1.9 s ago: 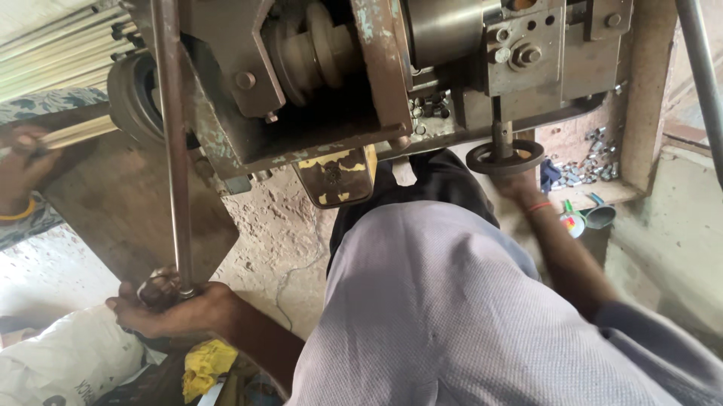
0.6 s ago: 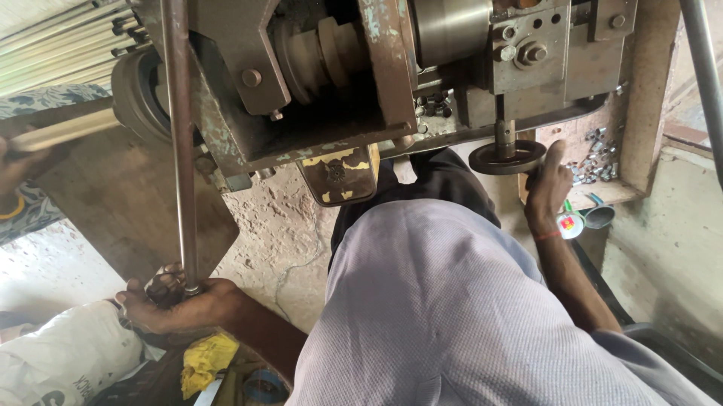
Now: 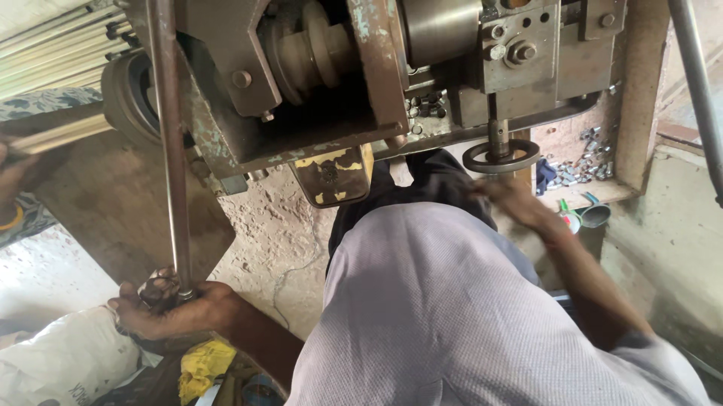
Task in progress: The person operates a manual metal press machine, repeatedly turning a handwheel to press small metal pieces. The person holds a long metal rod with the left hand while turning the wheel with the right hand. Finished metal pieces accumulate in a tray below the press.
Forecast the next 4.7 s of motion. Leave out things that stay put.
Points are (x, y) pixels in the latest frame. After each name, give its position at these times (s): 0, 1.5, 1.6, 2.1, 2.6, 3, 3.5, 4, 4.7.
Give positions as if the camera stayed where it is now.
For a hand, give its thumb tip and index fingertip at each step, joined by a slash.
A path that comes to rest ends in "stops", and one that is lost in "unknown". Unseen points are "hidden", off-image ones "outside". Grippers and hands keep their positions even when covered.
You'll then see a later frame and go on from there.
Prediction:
left hand: (182, 269)/(123, 303) (148, 295)/(114, 297) (143, 300)/(113, 295) (154, 292)/(120, 296) (167, 278)/(125, 304) (129, 314)/(116, 294) (162, 269)/(119, 301) (153, 291)/(120, 297) (160, 291)/(123, 300)
right hand: (489, 184)/(478, 189) (568, 143)/(529, 172) (565, 140)/(527, 173) (519, 159)/(510, 163) (487, 168)/(484, 162) (486, 167)/(496, 155) (567, 144)/(525, 163) (547, 148)/(519, 178) (486, 165)/(479, 159)

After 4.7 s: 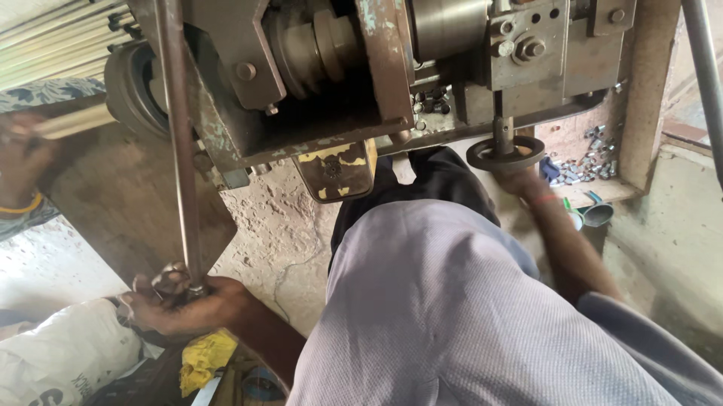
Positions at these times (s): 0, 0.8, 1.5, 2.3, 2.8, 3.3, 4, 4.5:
left hand: (162, 289)/(125, 297) (181, 265)/(126, 295) (186, 268)/(128, 300) (165, 282)/(125, 295) (116, 303)/(113, 281) (154, 284)/(119, 288) (121, 299)/(122, 281) (161, 286)/(121, 294)
right hand: (488, 162)/(481, 156) (501, 163)/(491, 171) (569, 131)/(534, 158) (488, 159)/(480, 146) (518, 149)/(519, 142) (565, 137)/(521, 151) (464, 165)/(471, 164) (482, 165)/(474, 158)

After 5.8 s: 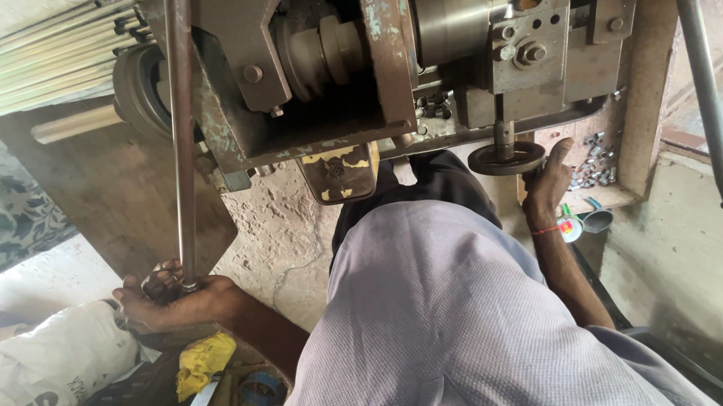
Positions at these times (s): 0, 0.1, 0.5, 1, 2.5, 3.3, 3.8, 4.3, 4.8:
round metal handwheel: (506, 158) (506, 157) (505, 156) (503, 159) (576, 236) stops
long steel lever rod: (183, 131) (182, 130) (181, 128) (188, 133) (331, 62) (230, 127) (230, 128) (234, 123) (224, 125)
short shiny metal ring: hidden hidden hidden hidden hidden outside outside outside (612, 9)
left hand: (167, 264)/(121, 292) (124, 292)/(127, 277) (138, 305)/(118, 282) (178, 273)/(140, 296) (316, 175)/(297, 152) (267, 238)/(248, 223) stops
right hand: (572, 143)/(527, 169) (575, 140)/(534, 173) (467, 169)/(467, 164) (496, 161)/(487, 155) (584, 183)/(601, 178) outside outside outside (585, 23)/outside

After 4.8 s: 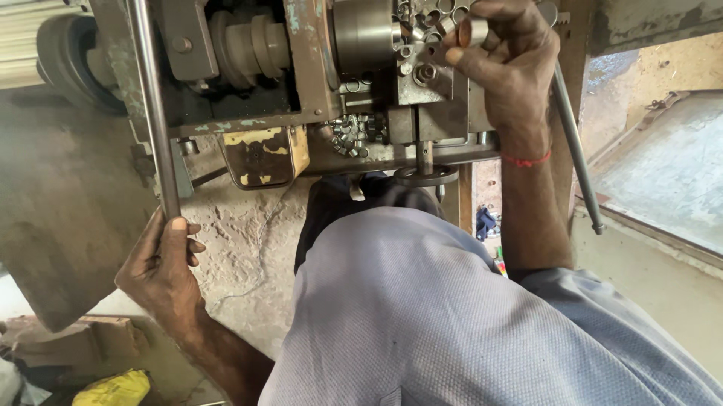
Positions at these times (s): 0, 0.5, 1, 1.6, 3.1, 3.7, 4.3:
long steel lever rod: (152, 99) (149, 94) (149, 93) (151, 99) (166, 109) (46, 234) (67, 175)
short shiny metal ring: (472, 33) (457, 55) (456, 60) hidden hidden hidden hidden
left hand: (178, 220)/(162, 204) (180, 217)/(160, 201) (179, 215)/(157, 200) (180, 220)/(162, 203) (187, 219)/(170, 206) (145, 301)/(144, 292) (167, 270)/(159, 266)
right hand: (459, 45)/(477, 12) (437, 75)/(459, 36) (441, 89)/(455, 46) (473, 35)/(484, 16) (444, 5)/(435, 7) (433, 121)/(438, 120) (457, 84)/(465, 88)

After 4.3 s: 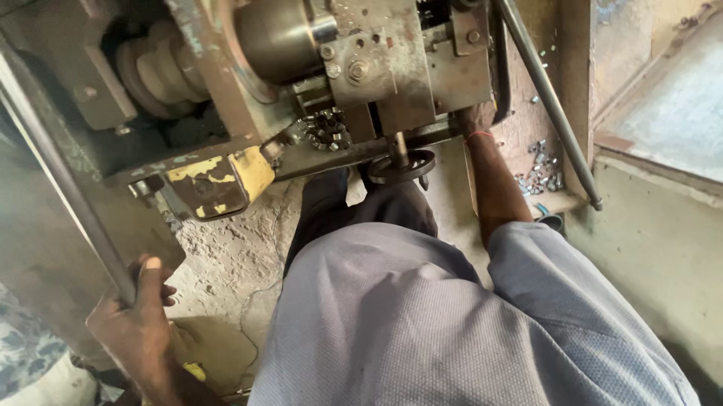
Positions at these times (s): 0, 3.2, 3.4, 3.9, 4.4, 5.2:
round metal handwheel: (401, 167) (401, 167) (401, 167) (401, 167) (401, 167) (432, 125)
long steel lever rod: (51, 164) (153, 102) (150, 109) (124, 99) (126, 104) (92, 99)
left hand: (154, 266)/(146, 261) (181, 229)/(159, 220) (114, 258)/(142, 246) (42, 269)/(72, 250) (16, 286)/(61, 259) (15, 266)/outside
right hand: (455, 88)/(462, 92) (495, 8)/outside (482, 143)/(488, 136) (468, 156)/(468, 165) (462, 152)/(465, 142) (391, 191)/(394, 200)

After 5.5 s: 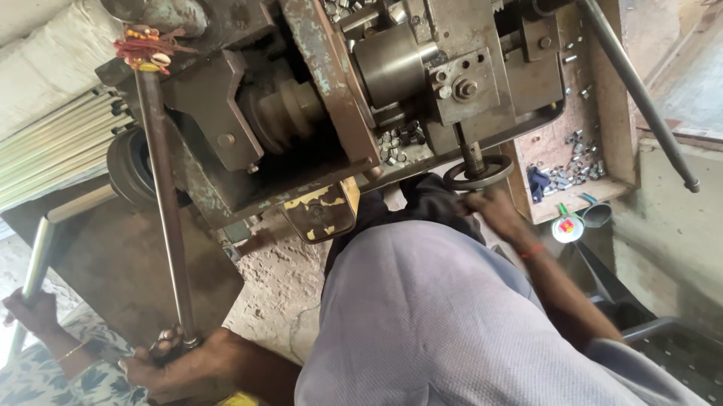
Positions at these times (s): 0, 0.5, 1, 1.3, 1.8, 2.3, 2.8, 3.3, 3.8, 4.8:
long steel lever rod: (167, 201) (161, 205) (155, 200) (155, 202) (153, 204) (161, 199) (158, 199) (159, 197) (157, 197) (173, 201)
left hand: (125, 365)/(132, 348) (133, 375)/(128, 346) (112, 363)/(139, 348) (117, 360)/(144, 348) (110, 371)/(127, 353) (118, 362)/(135, 350) (117, 364)/(135, 353) (118, 361)/(140, 349) (117, 364)/(135, 345) (148, 363)/(151, 351)
right hand: (471, 197)/(464, 203) (446, 201)/(445, 202) (475, 198)/(470, 197) (487, 197)/(483, 192) (466, 186)/(467, 182) (495, 191)/(483, 196) (529, 167)/(502, 190) (532, 162)/(505, 191) (438, 189)/(442, 183) (464, 186)/(462, 178)

